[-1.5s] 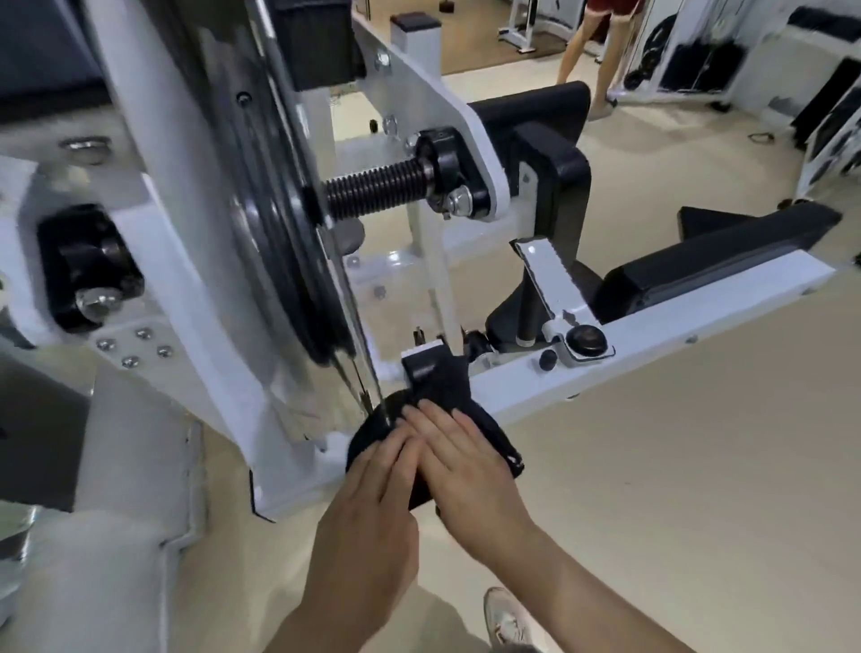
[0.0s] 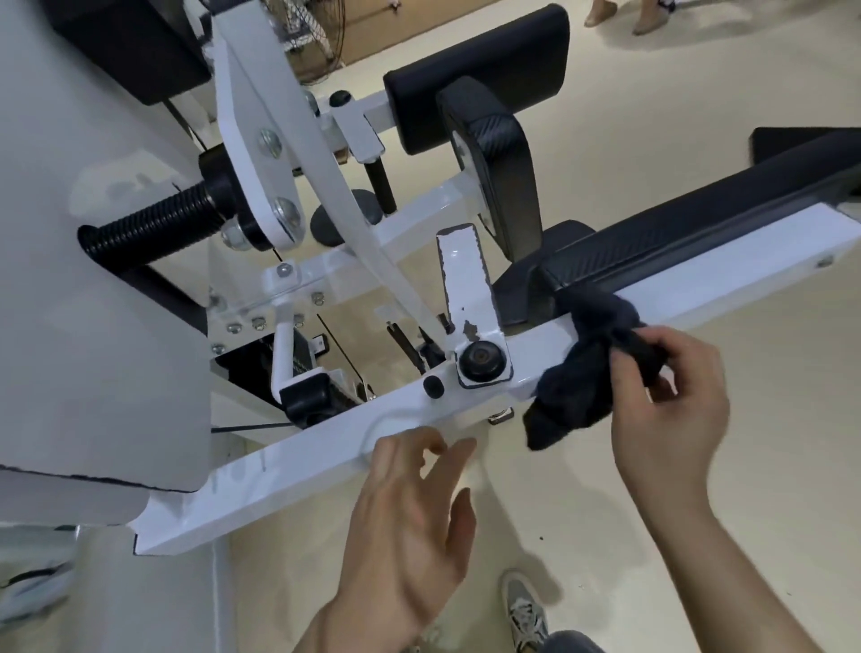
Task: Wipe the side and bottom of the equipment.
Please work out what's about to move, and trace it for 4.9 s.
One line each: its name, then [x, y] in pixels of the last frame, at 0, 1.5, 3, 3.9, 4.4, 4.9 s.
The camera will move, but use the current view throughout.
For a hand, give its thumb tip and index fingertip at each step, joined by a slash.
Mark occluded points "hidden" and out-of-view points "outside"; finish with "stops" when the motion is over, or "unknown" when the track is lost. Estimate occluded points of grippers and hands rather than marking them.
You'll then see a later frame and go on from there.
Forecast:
black cleaning cloth: [589, 366] [767, 262] [732, 330] [562, 370] [616, 353] [636, 339]
left hand: [463, 494]/[469, 439] [517, 352]/[503, 339] [853, 410]/[822, 343] [594, 365]/[553, 382] [607, 333]/[563, 356] [654, 291]/[579, 341]
right hand: [610, 355]/[615, 339] [794, 243]/[787, 230] [768, 324]/[756, 321] [651, 322]/[597, 335] [683, 334]/[622, 348] [672, 333]/[642, 350]

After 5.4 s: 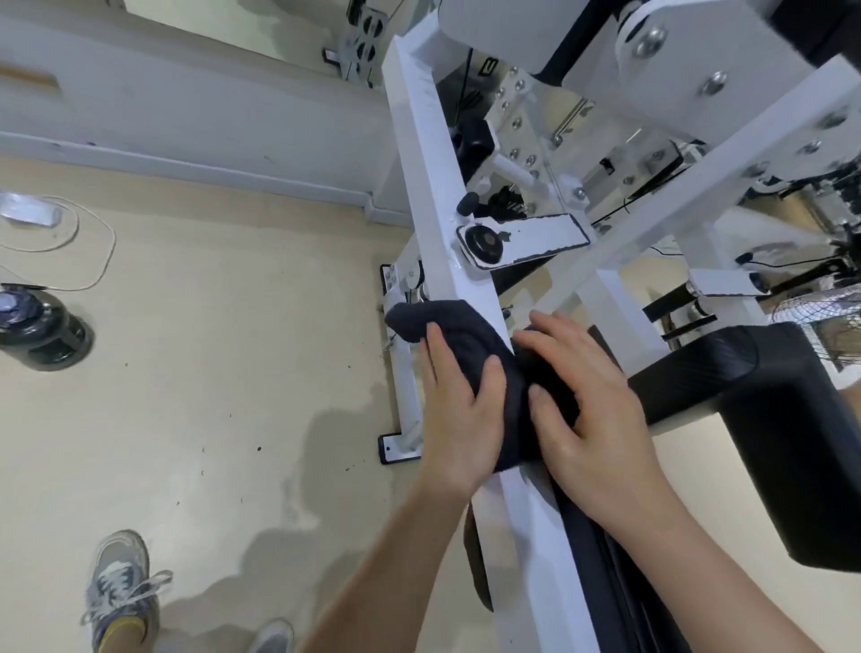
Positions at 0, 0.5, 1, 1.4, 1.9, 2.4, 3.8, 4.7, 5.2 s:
black cleaning cloth: [471, 357] [453, 307] [396, 97] [401, 156] [392, 201] [419, 158] [412, 124] [404, 110] [406, 145]
left hand: [496, 354]/[444, 312] [454, 264]/[433, 256] [390, 60]/[400, 69] [409, 140]/[413, 136] [419, 189]/[400, 146] [435, 147]/[401, 116] [414, 120]/[427, 80] [422, 126]/[425, 66] [427, 144]/[426, 90]
right hand: [540, 391]/[513, 335] [466, 190]/[459, 144] [414, 129]/[422, 128] [418, 107]/[424, 118] [418, 167]/[405, 164] [432, 136]/[416, 118] [388, 146]/[417, 108] [398, 112]/[423, 82] [385, 164]/[396, 108]

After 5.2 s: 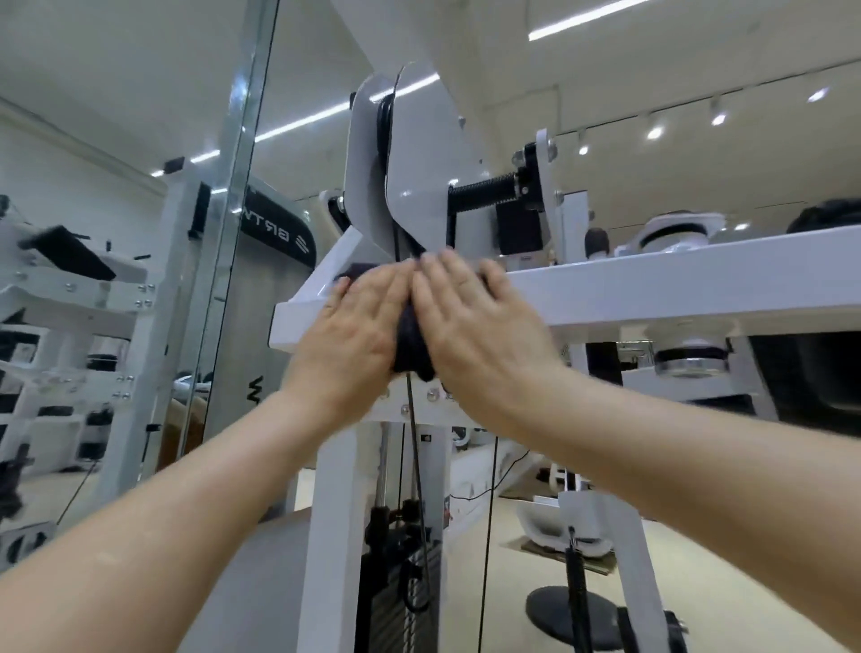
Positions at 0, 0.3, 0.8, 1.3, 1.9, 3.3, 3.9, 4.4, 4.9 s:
black cleaning cloth: [410, 330] [526, 316] [508, 318] [778, 419] [826, 328] outside outside outside outside
left hand: [405, 349]/[399, 267] [489, 344]/[490, 257] [465, 360]/[481, 254] [710, 417]/[678, 351] [707, 209]/[675, 215] outside outside outside [775, 242]/[754, 218]
right hand: [434, 326]/[414, 252] [605, 336]/[579, 280] [604, 333]/[570, 290] outside [808, 349]/[778, 344] outside outside outside outside

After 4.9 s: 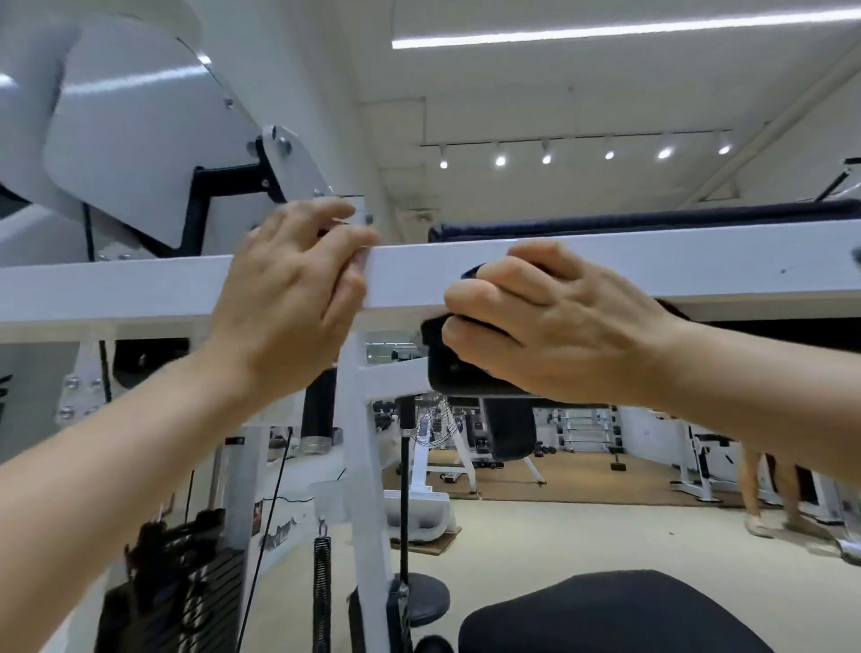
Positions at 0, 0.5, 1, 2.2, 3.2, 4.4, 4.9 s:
black cleaning cloth: [464, 337] [311, 346] [171, 354] [37, 320] [58, 604] [407, 600] [376, 597]
left hand: [352, 251]/[370, 231] [131, 350]/[161, 293] [7, 520]/[77, 469] outside [11, 610]/[49, 541] [351, 512]/[344, 539] [382, 564]/[379, 516]
right hand: [473, 309]/[458, 319] [177, 301]/[196, 294] [185, 343]/[183, 355] outside [20, 526]/[68, 527] [396, 524]/[403, 509] [382, 534]/[370, 557]

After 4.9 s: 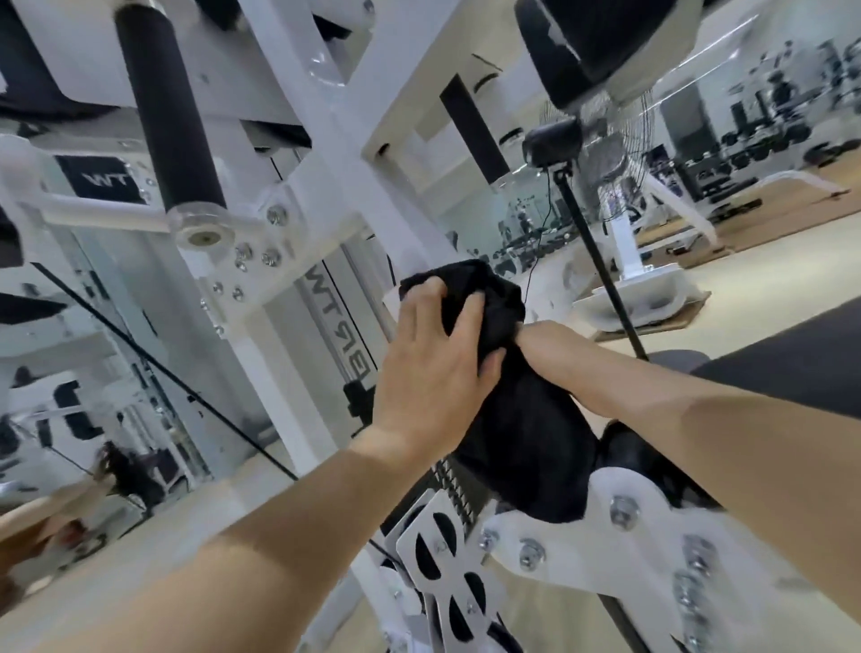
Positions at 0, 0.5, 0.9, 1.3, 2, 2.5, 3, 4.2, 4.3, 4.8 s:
black cleaning cloth: [509, 397] [476, 313] [533, 384] [477, 350] [384, 229] [446, 370] [470, 387] [509, 378] [511, 396] [537, 400]
left hand: [493, 357]/[466, 302] [456, 278]/[448, 258] [511, 372]/[510, 352] [462, 330]/[442, 284] [397, 162]/[333, 124] [523, 382]/[511, 307] [408, 348]/[412, 351] [480, 255]/[397, 229] [492, 302]/[409, 264] [534, 411]/[551, 323]
right hand: [493, 323]/[491, 355] [516, 287]/[498, 319] [523, 224]/[514, 224] [450, 245]/[449, 259] [418, 231]/[414, 189] [477, 328]/[463, 283] [498, 342]/[504, 332] [519, 337]/[507, 322] [524, 353]/[513, 342] [538, 333]/[522, 294]

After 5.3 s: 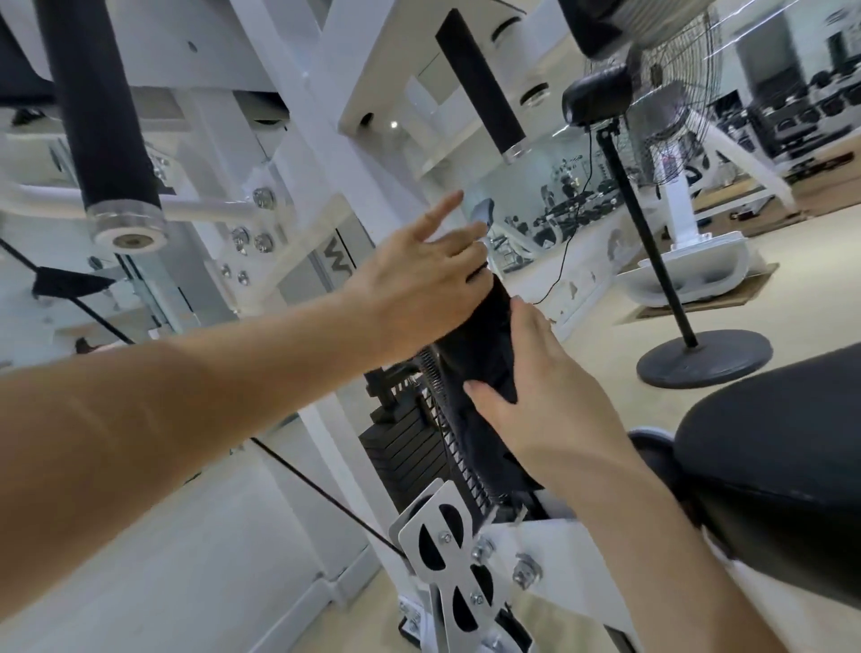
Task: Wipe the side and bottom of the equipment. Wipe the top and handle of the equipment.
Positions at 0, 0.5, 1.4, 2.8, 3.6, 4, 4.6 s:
black cleaning cloth: [484, 361] [512, 379] [514, 389] [513, 558] [618, 612] [603, 558] [634, 632]
left hand: [434, 302]/[494, 265] [502, 333]/[544, 303] [502, 468]/[511, 372] [509, 603]/[520, 578] [601, 629]/[609, 625] [571, 520]/[614, 523] [609, 625]/[619, 561]
right hand: [463, 374]/[508, 285] [471, 394]/[523, 326] [539, 469]/[533, 406] [521, 574]/[541, 592] [632, 638]/outside [660, 603]/[633, 589] [691, 625]/[667, 575]

